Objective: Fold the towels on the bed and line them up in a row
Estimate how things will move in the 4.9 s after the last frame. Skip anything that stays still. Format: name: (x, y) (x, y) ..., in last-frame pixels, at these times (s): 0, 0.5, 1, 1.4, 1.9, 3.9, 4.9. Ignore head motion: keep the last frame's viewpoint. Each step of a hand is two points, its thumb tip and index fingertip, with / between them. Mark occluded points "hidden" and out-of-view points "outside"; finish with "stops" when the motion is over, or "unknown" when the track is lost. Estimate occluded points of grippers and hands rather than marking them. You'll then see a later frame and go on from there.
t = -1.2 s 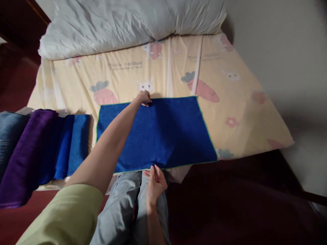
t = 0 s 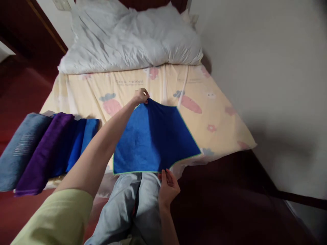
blue towel with green trim: (153, 136) (149, 147) hidden hidden outside (137, 138) (139, 142)
left hand: (150, 98)/(150, 97) outside unknown
right hand: (163, 170)/(165, 170) outside unknown

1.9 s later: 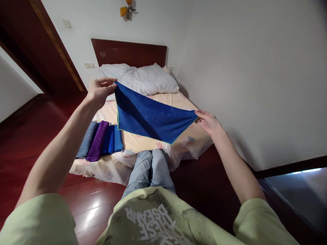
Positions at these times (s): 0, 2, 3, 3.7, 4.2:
blue towel with green trim: (152, 118) (149, 130) (150, 134) stops
right hand: (193, 111)/(197, 111) (166, 138)/(169, 139) (170, 143)/(172, 144) (157, 138)/(158, 134) unknown

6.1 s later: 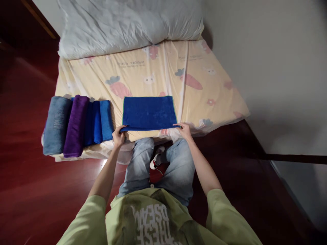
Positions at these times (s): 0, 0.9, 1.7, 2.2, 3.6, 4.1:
left hand: (123, 131)/(126, 126) (122, 126)/(123, 131) (124, 126)/(125, 129) (124, 126)/(123, 127) (130, 134)/(130, 126) (125, 132)/(127, 125)
right hand: (177, 128)/(174, 125) (176, 118)/(179, 124) (176, 119)/(176, 123) (175, 120)/(177, 122) (176, 128)/(172, 122) (177, 125)/(172, 122)

